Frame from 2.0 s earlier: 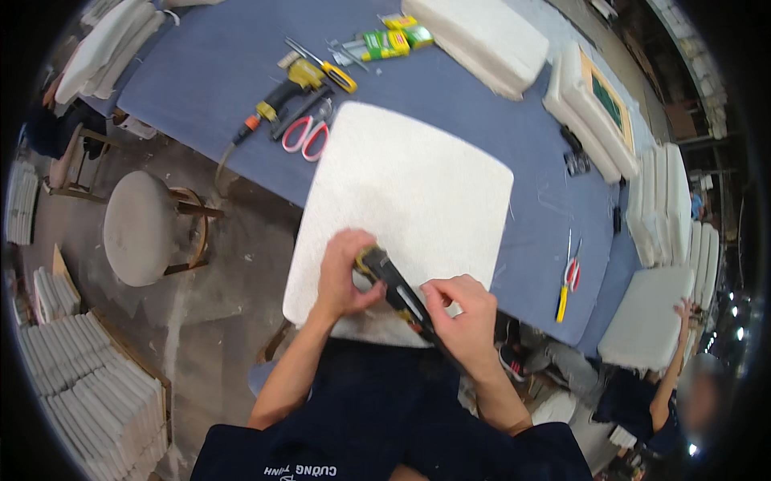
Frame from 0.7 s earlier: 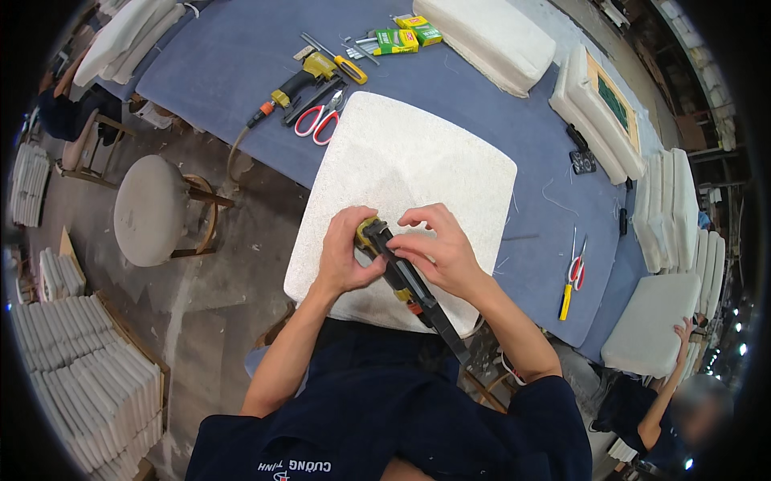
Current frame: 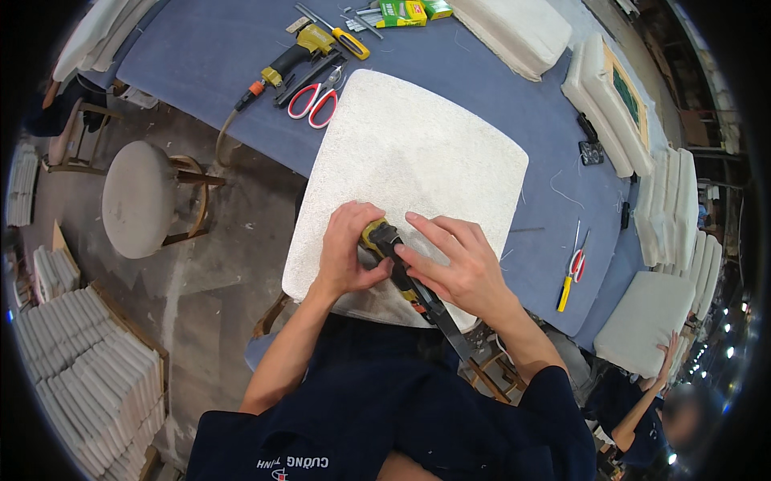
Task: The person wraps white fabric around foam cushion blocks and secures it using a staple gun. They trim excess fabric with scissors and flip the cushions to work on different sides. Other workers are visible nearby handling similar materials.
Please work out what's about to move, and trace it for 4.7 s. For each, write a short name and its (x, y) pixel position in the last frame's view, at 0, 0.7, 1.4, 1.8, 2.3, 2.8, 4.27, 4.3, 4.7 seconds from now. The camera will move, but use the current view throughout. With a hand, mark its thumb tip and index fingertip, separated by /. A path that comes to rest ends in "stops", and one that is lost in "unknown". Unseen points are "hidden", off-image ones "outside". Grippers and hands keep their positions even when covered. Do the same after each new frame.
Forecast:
yellow and black pneumatic staple gun: (395, 259) (398, 261) (398, 259) (399, 259) (398, 261) (396, 256) (379, 270) (380, 270) (388, 263)
left hand: (387, 256)/(381, 215) (388, 255)/(381, 212) (387, 254)/(382, 213) (383, 254)/(381, 212) (388, 254)/(382, 213) (387, 254)/(382, 213) (384, 273)/(369, 225) (384, 271)/(369, 223) (387, 266)/(375, 223)
right hand: (420, 272)/(406, 253) (419, 268)/(415, 257) (411, 266)/(416, 254) (417, 267)/(412, 251) (425, 271)/(417, 262) (413, 274)/(417, 266) (350, 16)/(347, 12) (352, 15)/(349, 11) (411, 145)/(404, 131)

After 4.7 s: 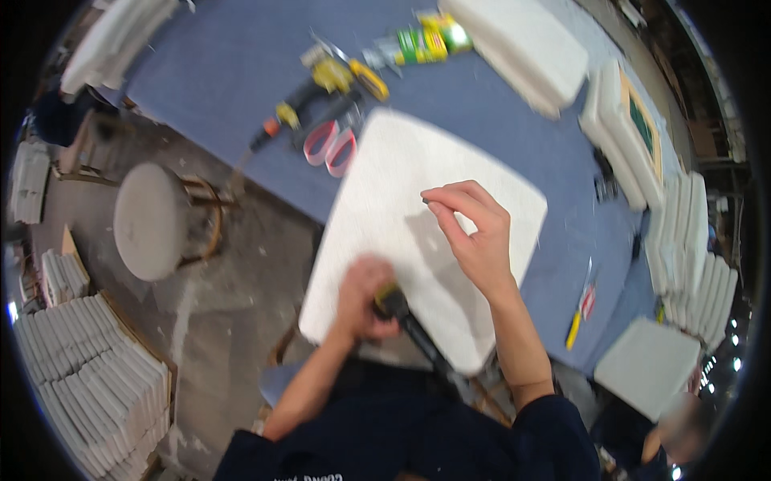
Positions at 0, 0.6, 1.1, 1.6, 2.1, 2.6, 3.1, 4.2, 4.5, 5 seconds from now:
yellow and black pneumatic staple gun: (404, 316) (401, 301) (404, 307) (419, 291) (508, 328) (621, 346) (631, 301) (576, 191) (635, 221) (600, 183)
white fabric seat cushion with wooden base: (419, 238) (419, 238) (419, 238) (419, 238) (420, 248) (530, 278) (582, 196) (562, 143) stops
strip of metal staples: (426, 200) (413, 309) hidden hidden hidden hidden hidden hidden hidden hidden
left hand: (403, 317)/(393, 277) (404, 303)/(393, 267) (397, 302)/(392, 262) (419, 282)/(412, 245) (324, 314)/(298, 272) (452, 382)/(441, 324) (599, 269)/(661, 193) (663, 134)/(660, 116) (648, 128)/(669, 133) (641, 141)/(676, 149)
right hand: (432, 211)/(427, 197) (407, 317)/(419, 303) (424, 355)/(438, 295) (432, 313)/(442, 287) (496, 345)/(523, 325) (607, 346)/(611, 337) (611, 306)/(614, 298) (562, 201)/(578, 189) (630, 216)/(625, 204) (574, 186)/(592, 175)

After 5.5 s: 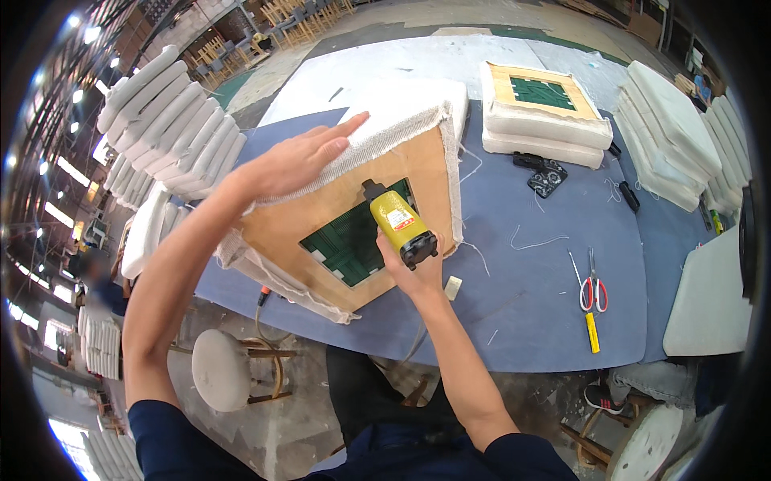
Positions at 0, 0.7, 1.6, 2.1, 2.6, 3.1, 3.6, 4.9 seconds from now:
yellow and black pneumatic staple gun: (399, 224) (395, 204) (388, 224) (365, 260) (369, 231) (355, 272) (353, 255) (315, 271)
white fabric seat cushion with wooden base: (352, 214) (344, 221) (332, 227) (329, 220) (320, 229) (323, 226) (312, 229) (311, 233)
left hand: (344, 139)/(360, 115) (349, 174)/(383, 128) (329, 189)/(358, 143) (296, 159)/(320, 137) (309, 201)/(335, 153) (272, 176)/(295, 153) (285, 209)/(311, 165) (264, 229)/(287, 176)
right hand: (370, 247)/(390, 218) (368, 224)/(385, 210) (361, 236)/(371, 218) (347, 280)/(363, 258) (345, 241)/(351, 233) (334, 288)/(346, 267) (326, 271)/(338, 248) (298, 284)/(308, 267)

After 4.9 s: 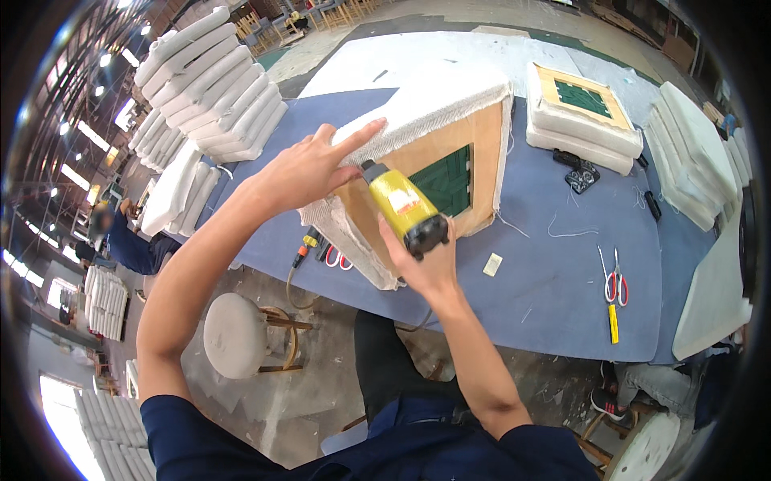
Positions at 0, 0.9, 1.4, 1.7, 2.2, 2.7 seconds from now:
yellow and black pneumatic staple gun: (405, 208) (559, 286) (564, 294) stops
white fabric seat cushion with wooden base: (412, 168) (451, 212) (469, 265) (395, 196) (435, 250) (449, 268)
left hand: (345, 168)/(382, 118) (405, 290)/(313, 229) (395, 326)/(330, 304) (296, 282)/(288, 253) (392, 287)/(380, 209) (458, 283)/(510, 226)
right hand: (378, 223)/(391, 208) (548, 301)/(570, 275) (446, 307)/(417, 246) (630, 229)/(618, 188) (519, 282)/(489, 266) (532, 294)/(512, 281)

